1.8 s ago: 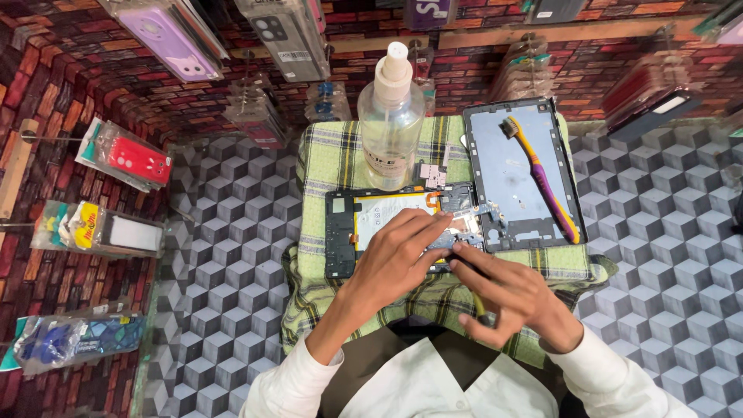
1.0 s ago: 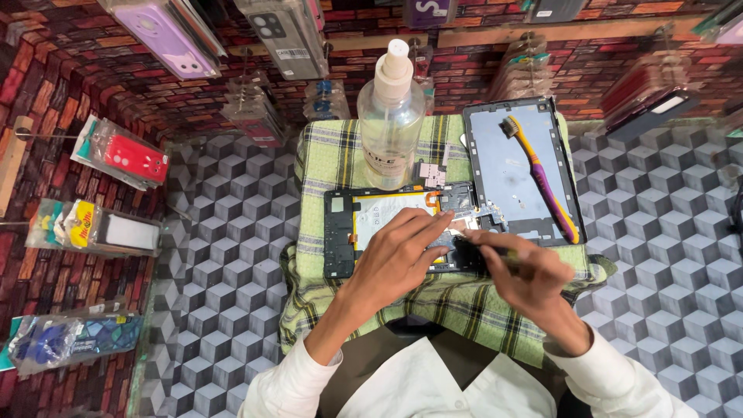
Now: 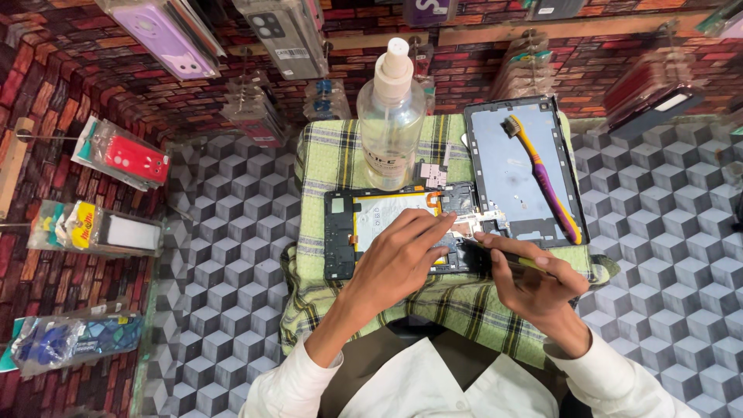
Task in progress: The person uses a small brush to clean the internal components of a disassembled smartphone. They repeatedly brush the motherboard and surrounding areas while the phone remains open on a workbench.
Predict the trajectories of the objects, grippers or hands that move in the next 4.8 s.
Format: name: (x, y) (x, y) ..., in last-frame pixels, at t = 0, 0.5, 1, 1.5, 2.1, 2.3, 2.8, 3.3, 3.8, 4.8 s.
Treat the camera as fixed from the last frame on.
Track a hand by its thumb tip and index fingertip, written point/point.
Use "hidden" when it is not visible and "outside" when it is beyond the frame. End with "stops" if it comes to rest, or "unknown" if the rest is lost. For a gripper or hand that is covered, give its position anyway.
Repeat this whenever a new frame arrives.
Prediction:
thin yellow and black brush tool: (513, 258) (509, 249) (513, 245) (517, 243) (505, 233) (501, 231) (504, 223) (506, 224) (497, 244) (497, 249)
left hand: (444, 253)/(451, 213) (445, 252)/(449, 209) (443, 256)/(430, 220) (441, 248)/(433, 212) stops
right hand: (497, 248)/(538, 258) (489, 246)/(526, 245) (492, 243)/(530, 236) (496, 241)/(544, 225) (484, 235)/(527, 215) (481, 233)/(521, 211) (486, 229)/(523, 199) (488, 230)/(525, 199) (471, 245)/(472, 234) (470, 244)/(465, 235)

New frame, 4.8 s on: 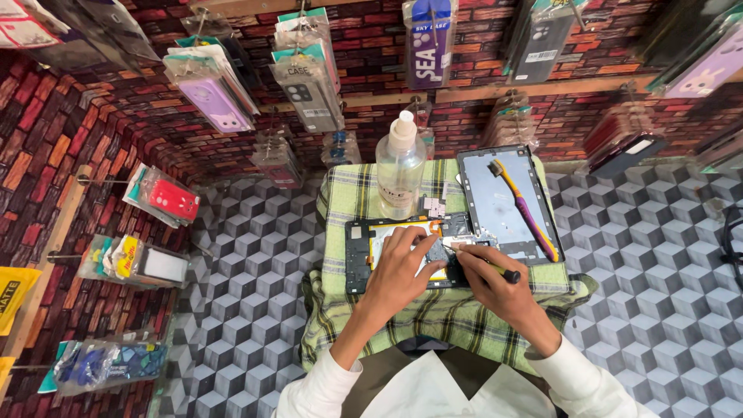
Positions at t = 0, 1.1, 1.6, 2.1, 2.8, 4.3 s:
thin yellow and black brush tool: (488, 265) (487, 262) (486, 264) (518, 248) stops
right hand: (466, 261)/(461, 253) (461, 258)/(458, 247) (465, 261)/(459, 252) (499, 247)/(495, 233) (501, 250)/(541, 214) (499, 252)/(537, 222)

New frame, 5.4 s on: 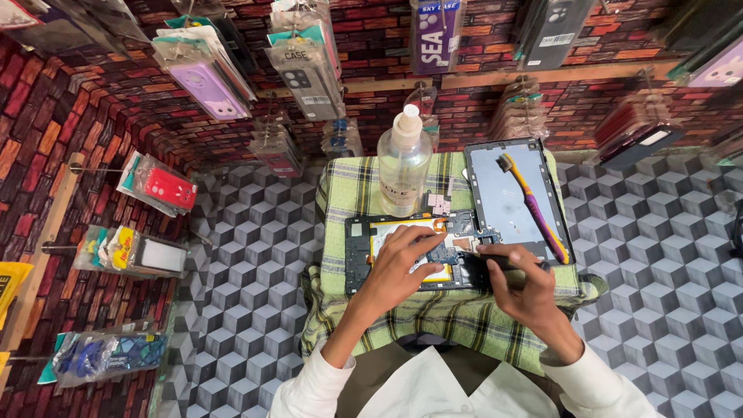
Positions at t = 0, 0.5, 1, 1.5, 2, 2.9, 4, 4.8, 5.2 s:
thin yellow and black brush tool: (511, 260) (505, 267) (504, 268) (523, 249) (521, 253) (523, 253) (525, 253) (523, 255) (520, 258)
right hand: (492, 262)/(512, 251) (493, 264)/(517, 269) (495, 262)/(521, 270) (512, 253)/(544, 242) (508, 255)/(549, 243) (510, 255)/(552, 245) (510, 256)/(553, 249) (506, 259)/(554, 258) (503, 263)/(548, 261)

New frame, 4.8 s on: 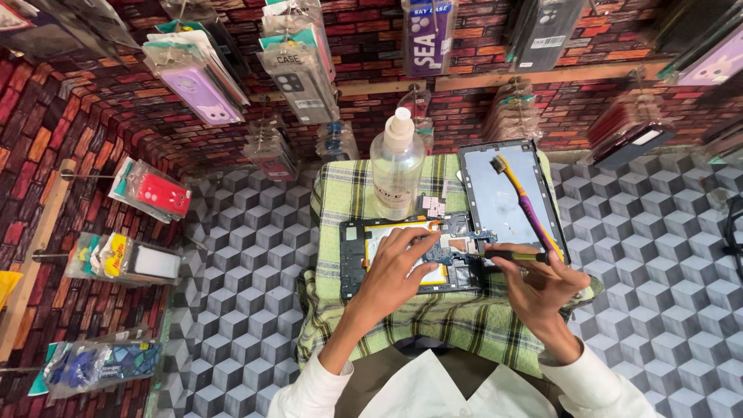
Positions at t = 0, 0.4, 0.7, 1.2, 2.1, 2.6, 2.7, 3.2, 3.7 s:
thin yellow and black brush tool: (515, 255) (513, 258) (508, 259) (509, 257) (512, 253) (513, 253) (511, 253) (491, 284) (485, 296)
right hand: (500, 259)/(546, 258) (496, 263)/(540, 261) (492, 267)/(538, 262) (489, 263)/(537, 254) (489, 257)/(541, 257) (490, 257)/(544, 253) (489, 259)/(539, 257) (472, 278)/(507, 295) (504, 312)/(479, 270)

